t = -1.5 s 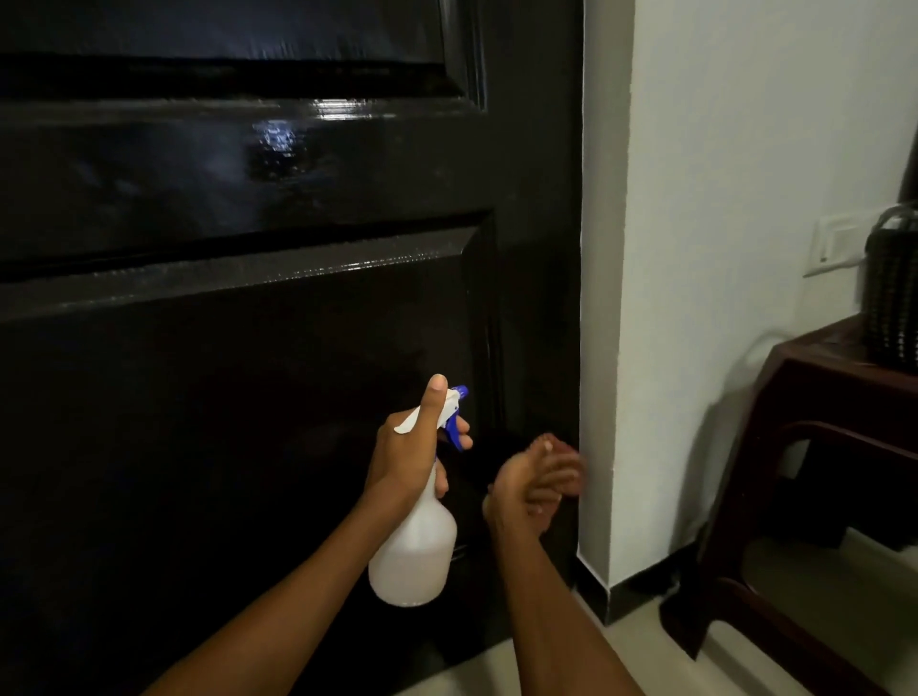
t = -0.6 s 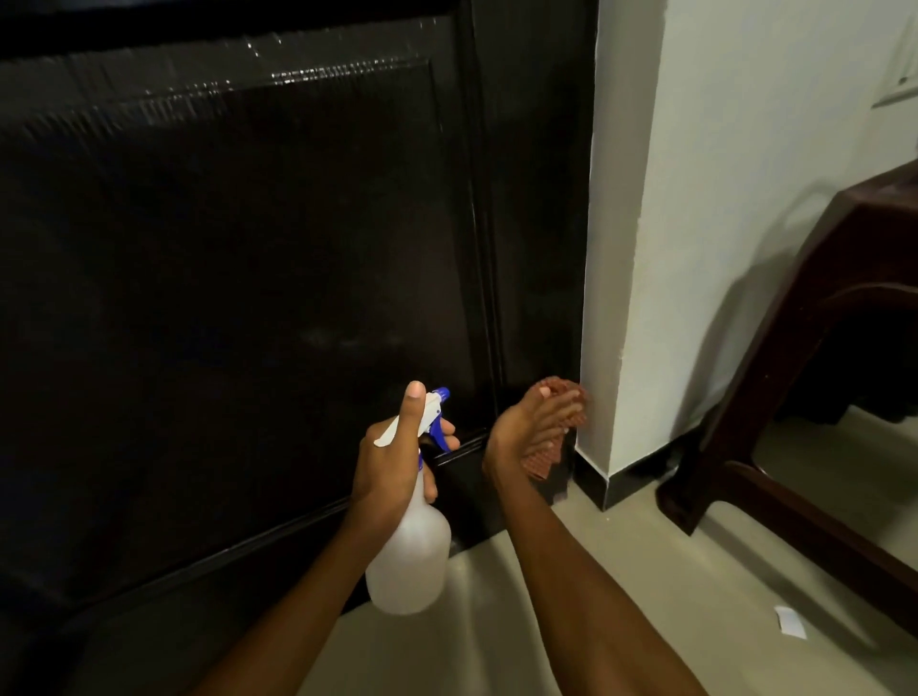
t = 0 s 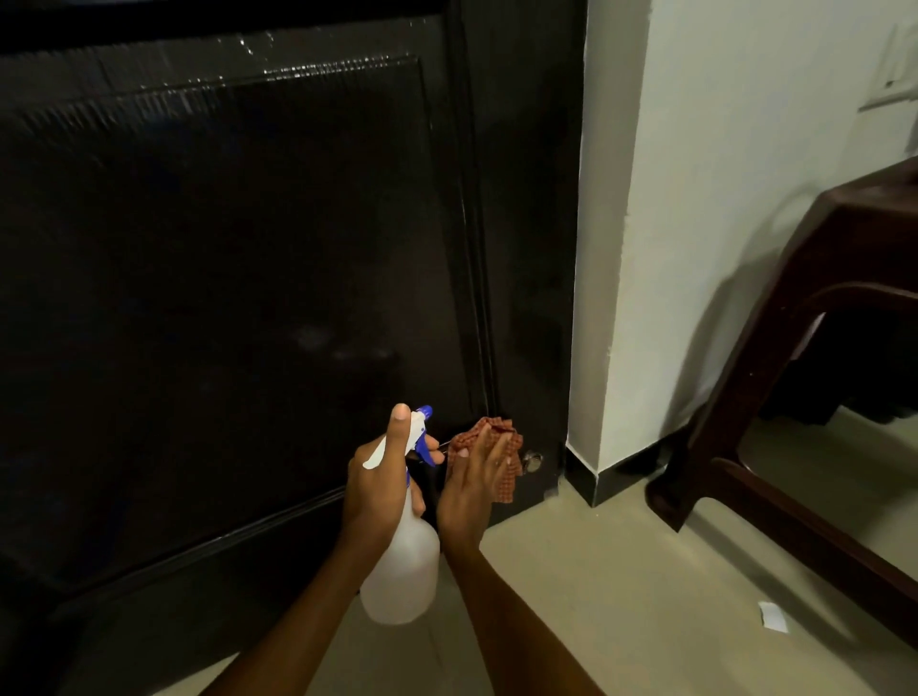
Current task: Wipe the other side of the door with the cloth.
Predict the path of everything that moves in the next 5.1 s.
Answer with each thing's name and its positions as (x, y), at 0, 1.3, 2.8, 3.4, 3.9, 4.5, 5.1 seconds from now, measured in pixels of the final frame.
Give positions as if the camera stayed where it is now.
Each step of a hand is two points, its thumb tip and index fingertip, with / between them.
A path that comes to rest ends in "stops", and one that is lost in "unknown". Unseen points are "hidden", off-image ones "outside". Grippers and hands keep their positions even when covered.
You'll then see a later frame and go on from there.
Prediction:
white spray bottle with blue nozzle: (402, 534) (414, 563) (405, 579) (361, 611) (363, 605) (406, 571) (386, 565)
red checkered cloth: (491, 456) (491, 488) (480, 515) (475, 519) (484, 489) (549, 392) (532, 384)
left hand: (398, 408)/(438, 451) (420, 448)/(452, 485) (405, 464)/(440, 497) (360, 490)/(397, 518) (365, 478)/(405, 511) (407, 446)/(447, 485) (372, 436)/(417, 476)
right hand: (464, 454)/(489, 429) (478, 481)/(515, 470) (471, 509)/(518, 497) (461, 524)/(496, 502) (471, 478)/(487, 471) (523, 407)/(552, 392) (503, 388)/(528, 370)

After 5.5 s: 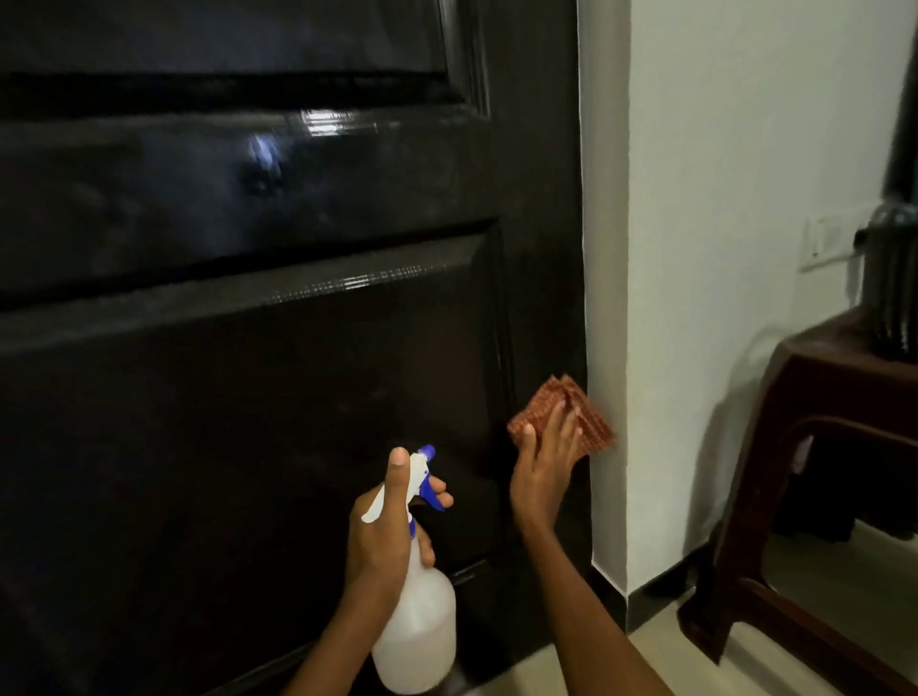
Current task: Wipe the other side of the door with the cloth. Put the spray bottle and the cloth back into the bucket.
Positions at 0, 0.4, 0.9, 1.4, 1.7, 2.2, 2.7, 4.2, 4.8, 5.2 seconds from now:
white spray bottle with blue nozzle: (416, 591) (379, 382) outside outside outside outside outside outside outside outside
red checkered cloth: (561, 418) (538, 339) outside outside outside outside outside outside outside outside
left hand: (398, 451)/(444, 492) (357, 229)/(418, 313) outside outside outside outside outside outside outside outside
right hand: (536, 427)/(565, 408) (543, 329)/(550, 322) outside outside outside outside outside outside outside outside

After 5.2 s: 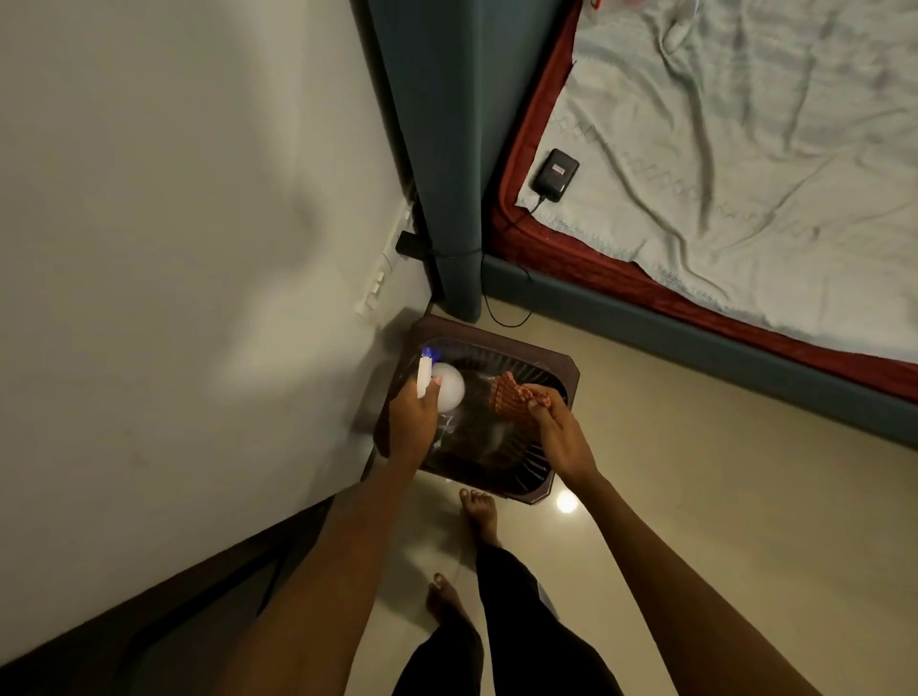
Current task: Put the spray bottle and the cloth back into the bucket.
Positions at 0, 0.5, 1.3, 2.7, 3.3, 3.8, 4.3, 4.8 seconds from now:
red checkered cloth: (519, 400) (521, 385) (502, 445) (437, 485) (432, 556) (452, 525) (474, 496) (518, 509)
left hand: (438, 380)/(425, 383) (456, 364)/(424, 350) (476, 433)/(476, 435) (403, 448)/(408, 444) (401, 542)/(411, 535) (416, 532)/(402, 537) (407, 553)/(405, 552) (463, 602)/(459, 595)
right hand: (535, 400)/(525, 391) (532, 399)/(521, 390) (539, 459)/(529, 447) (504, 498)/(493, 495) (461, 513)/(451, 495) (487, 475)/(479, 454) (556, 421)/(535, 418) (555, 398)/(538, 400)

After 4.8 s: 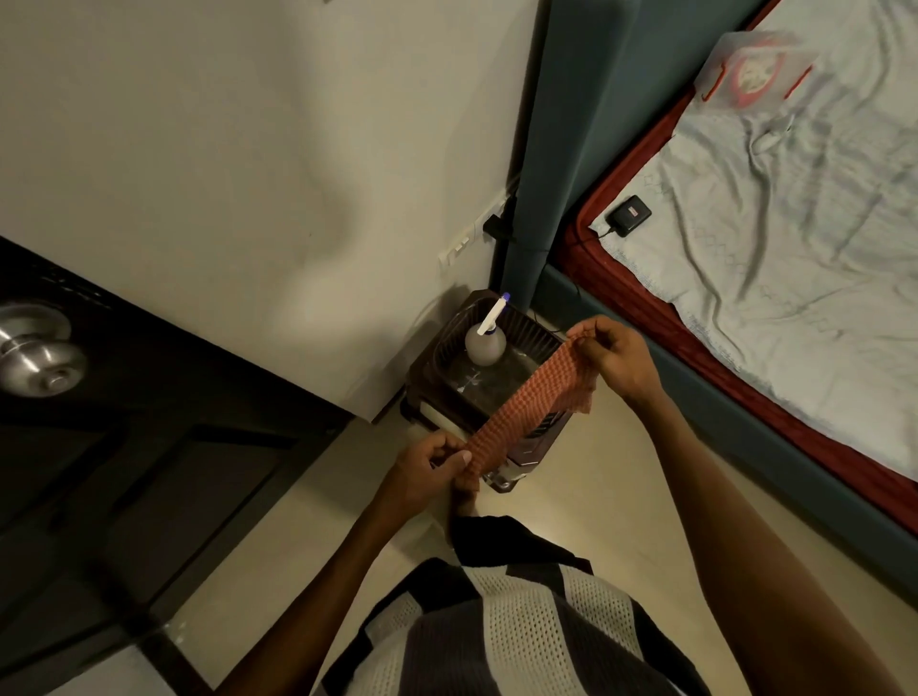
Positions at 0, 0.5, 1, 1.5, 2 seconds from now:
red checkered cloth: (528, 406) (489, 405) (464, 395) (480, 405) (483, 409)
left hand: (465, 456)/(462, 455) (417, 432)/(419, 437) (398, 405)/(399, 408) (432, 398)/(442, 371) (424, 397)/(436, 375)
right hand: (581, 336)/(568, 335) (500, 338)/(496, 339) (467, 334)/(463, 330) (518, 427)/(528, 423) (529, 452)/(527, 427)

